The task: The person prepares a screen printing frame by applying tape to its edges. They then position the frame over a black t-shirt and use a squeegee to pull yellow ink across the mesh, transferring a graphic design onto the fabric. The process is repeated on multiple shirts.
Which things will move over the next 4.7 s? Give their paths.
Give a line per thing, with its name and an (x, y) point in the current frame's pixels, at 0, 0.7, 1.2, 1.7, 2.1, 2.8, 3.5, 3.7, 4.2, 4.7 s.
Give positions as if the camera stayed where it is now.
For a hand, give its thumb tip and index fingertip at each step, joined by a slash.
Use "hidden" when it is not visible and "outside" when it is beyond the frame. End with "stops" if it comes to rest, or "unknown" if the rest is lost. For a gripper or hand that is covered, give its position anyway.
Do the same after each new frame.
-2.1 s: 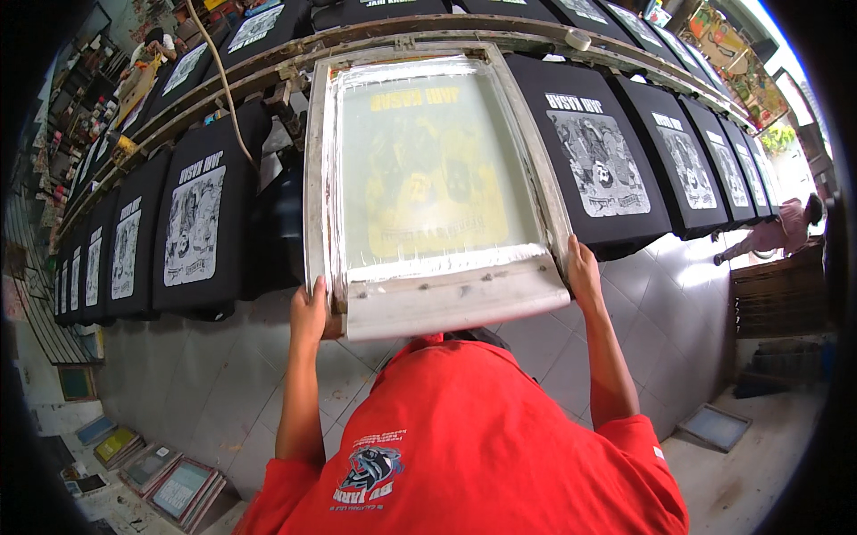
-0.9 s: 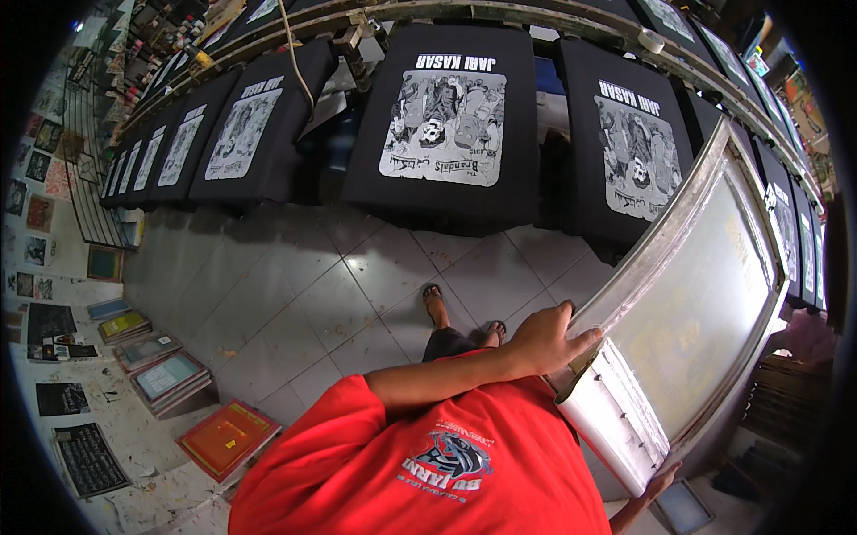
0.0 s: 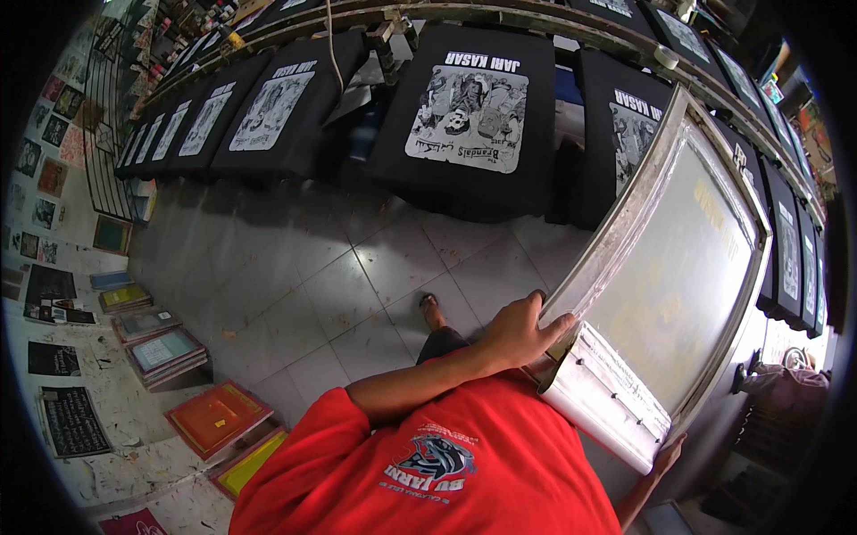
metal screen printing frame: (669, 270) (530, 254) (288, 258) (226, 242) (204, 224) (256, 154) (297, 114) (299, 116) (306, 119) (311, 122)
aluminium squeegee: (605, 404) (455, 419) (296, 390) (243, 333) (212, 302) (215, 233) (253, 180) (253, 181) (254, 188) (261, 191)
left hand: (571, 319)/(537, 322) (340, 340)/(342, 337) (210, 365)/(223, 371) (187, 339)/(198, 346) (168, 314)/(180, 322) (178, 209)/(186, 219) (214, 160)/(221, 169) (216, 159)/(222, 167) (219, 163)/(225, 169) (224, 165)/(230, 170)
right hand: (684, 435)/(675, 431) (607, 434)/(598, 428) (397, 339)/(413, 343) (295, 268)/(315, 278) (249, 233)/(267, 245) (265, 213)/(281, 230) (314, 153)/(325, 173) (314, 156)/(327, 175) (321, 163)/(335, 178) (331, 163)/(340, 182)

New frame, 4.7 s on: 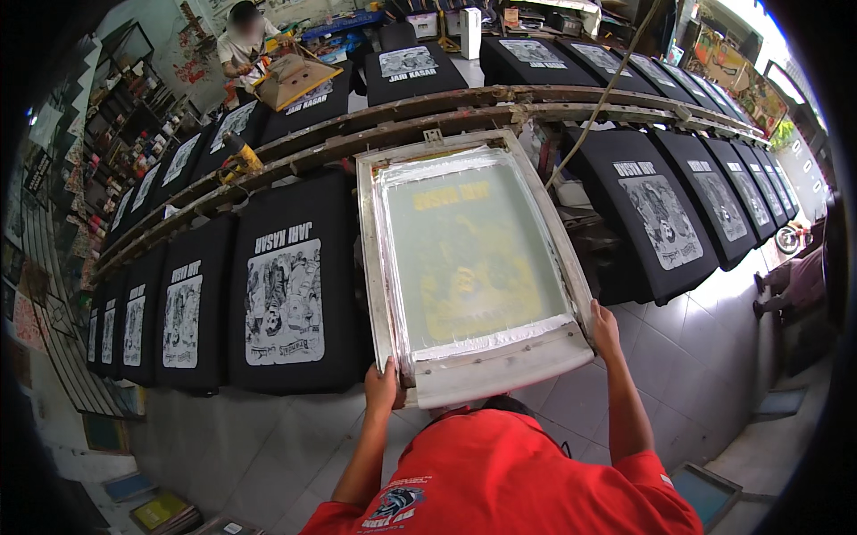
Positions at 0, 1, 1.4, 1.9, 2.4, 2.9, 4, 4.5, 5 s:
aluminium squeegee: (503, 368) (499, 368) (494, 362) (489, 337) (485, 264) (445, 157) (500, 355) (499, 349) (480, 294)
left hand: (389, 356)/(390, 359) (367, 376)/(374, 376) (379, 377)/(386, 377) (423, 361)/(405, 332) (408, 286)/(406, 272) (388, 174)/(393, 164) (420, 379)/(426, 361) (415, 373)/(426, 352) (411, 314)/(419, 298)
right hand: (595, 300)/(590, 315) (568, 374)/(566, 351) (574, 359)/(570, 339) (568, 329)/(563, 310) (556, 253)/(553, 240) (497, 154)/(491, 140) (573, 339)/(568, 331) (574, 336)/(563, 319) (554, 288)/(538, 268)

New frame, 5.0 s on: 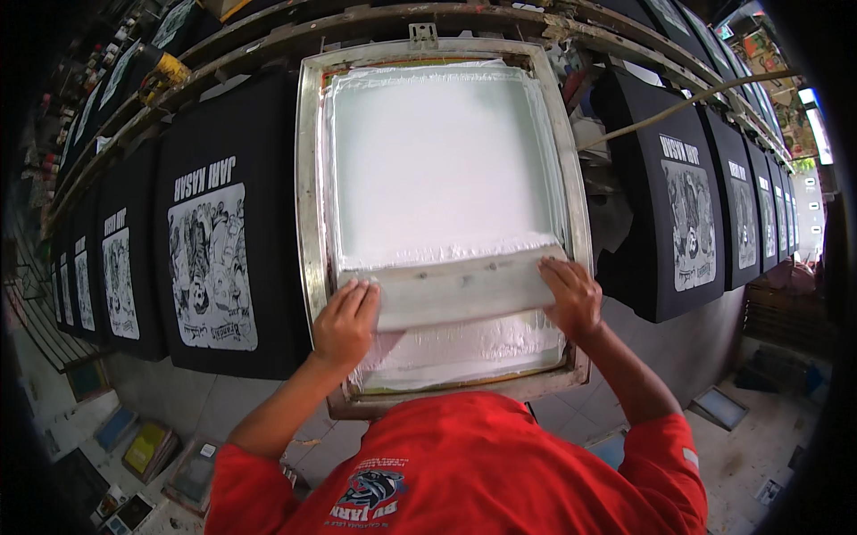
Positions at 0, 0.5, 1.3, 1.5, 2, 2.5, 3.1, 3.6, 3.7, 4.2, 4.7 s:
aluminium squeegee: (458, 290) (438, 97) (467, 398) (467, 369) (473, 394) (459, 272) (437, 80) (435, 85) (441, 122) (469, 385) (470, 321)
left hand: (362, 305)/(374, 286) (350, 125)/(353, 108) (376, 408)/(387, 393) (376, 380)/(387, 366) (377, 405)/(388, 390) (362, 297)/(374, 272) (349, 103)/(350, 87) (347, 110)/(347, 97) (349, 148)/(349, 133) (380, 400)/(387, 382) (363, 346)/(372, 324)
right hand: (554, 293)/(542, 266) (522, 113)/(517, 96) (559, 390)/(552, 378) (556, 362)/(550, 349) (557, 387)/(552, 375) (560, 275)/(549, 253) (522, 95)/(520, 72) (520, 101)/(517, 80) (529, 135)/(526, 115) (561, 376)/(554, 363) (562, 324)/(560, 308)

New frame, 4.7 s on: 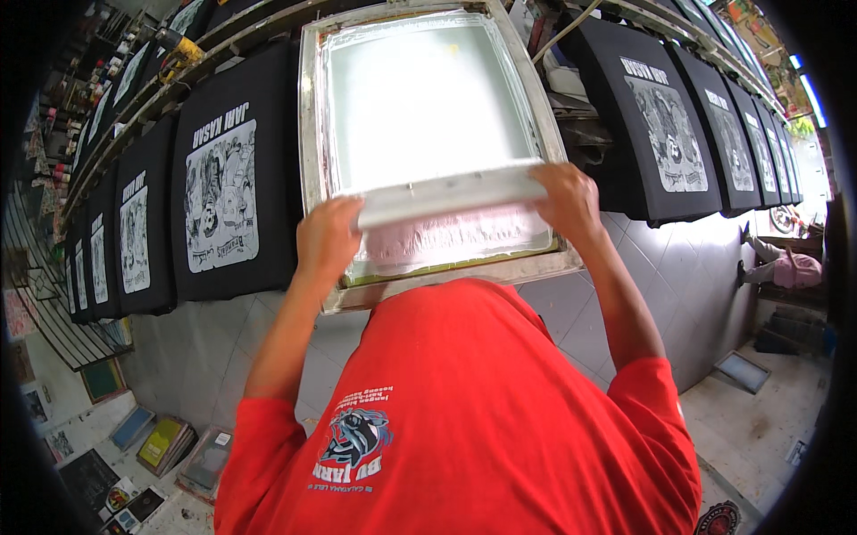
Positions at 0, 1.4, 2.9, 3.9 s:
aluminium squeegee: (450, 195) (428, 82) (453, 251) (409, 34)
left hand: (353, 232)/(360, 207) (336, 113)/(339, 98) (362, 270)/(370, 254) (344, 56)/(342, 45)
right hand: (542, 200)/(535, 182) (513, 83)/(513, 67) (544, 244)/(534, 226) (479, 39)/(475, 25)

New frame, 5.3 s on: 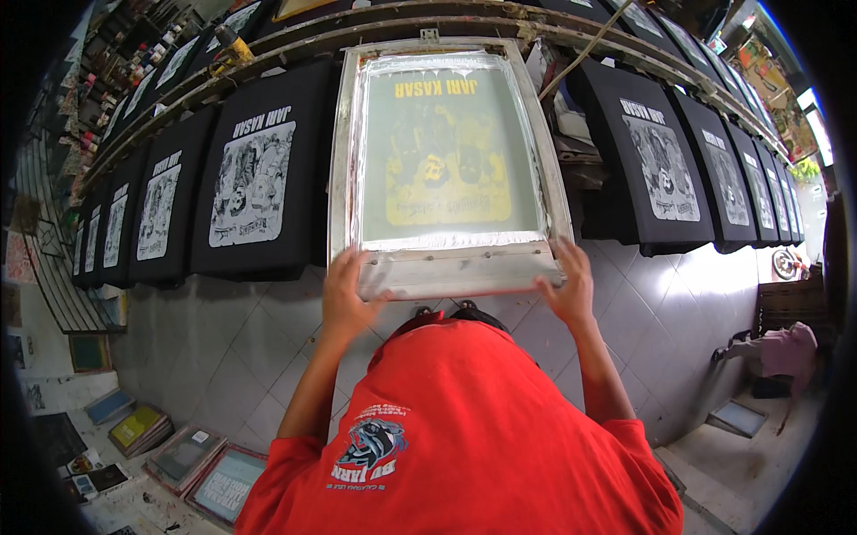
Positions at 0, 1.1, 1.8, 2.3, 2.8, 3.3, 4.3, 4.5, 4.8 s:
metal screen printing frame: (446, 160) (324, 208) (247, 240) (254, 213) (251, 194) (262, 185) (265, 191) stops
aluminium squeegee: (455, 270) (338, 338) (264, 347) (255, 322) (232, 297) (242, 288) (252, 297) stops
left hand: (383, 282)/(360, 254) (213, 327)/(222, 331) (178, 338)/(190, 342) (176, 302)/(186, 306) (170, 271)/(179, 277) (176, 266)/(184, 277) (181, 271)/(194, 278) (177, 276)/(190, 275) (172, 274)/(185, 273)
right hand: (541, 271)/(558, 247) (450, 288)/(458, 302) (333, 301)/(346, 314) (326, 285)/(337, 301) (317, 276)/(328, 291) (339, 260)/(350, 271) (345, 266)/(355, 274) (341, 285)/(346, 286) (327, 289)/(333, 291)

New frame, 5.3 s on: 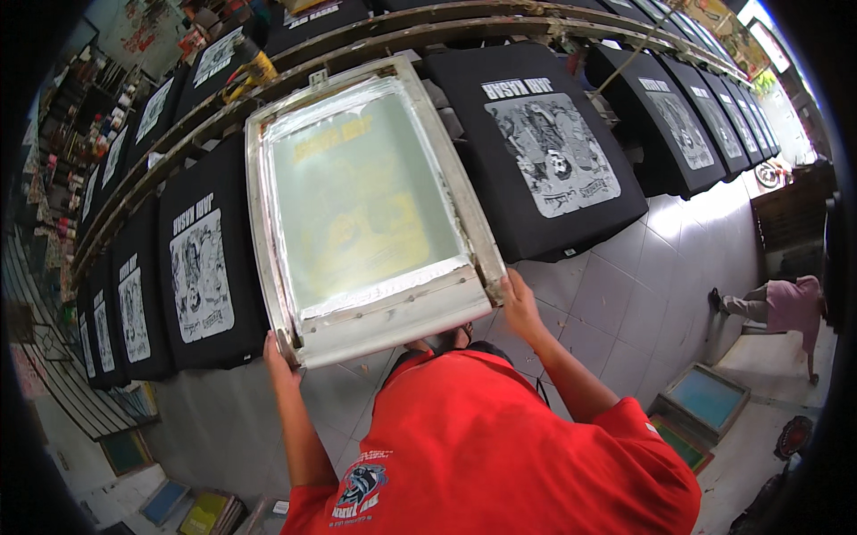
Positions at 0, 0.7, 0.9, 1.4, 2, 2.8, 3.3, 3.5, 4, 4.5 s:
aluminium squeegee: (395, 321) (384, 314) (378, 305) (371, 293) (323, 95) (379, 293) (362, 250) (376, 299) (354, 225) (320, 111)
left hand: (268, 334)/(277, 327) (287, 329)/(293, 325) (290, 327)/(294, 325) (307, 322)/(292, 298) (267, 131)/(266, 122) (309, 332)/(308, 312) (294, 296)/(292, 278) (302, 330)/(303, 315) (291, 263)/(293, 244) (273, 144)/(270, 134)
right hand: (501, 281)/(500, 273) (474, 309)/(465, 285) (473, 299)/(462, 275) (460, 273)/(452, 252) (386, 82)/(381, 71) (466, 267)/(457, 254) (444, 232)/(437, 220) (466, 276)/(454, 263) (438, 207)/(419, 189) (386, 100)/(382, 85)

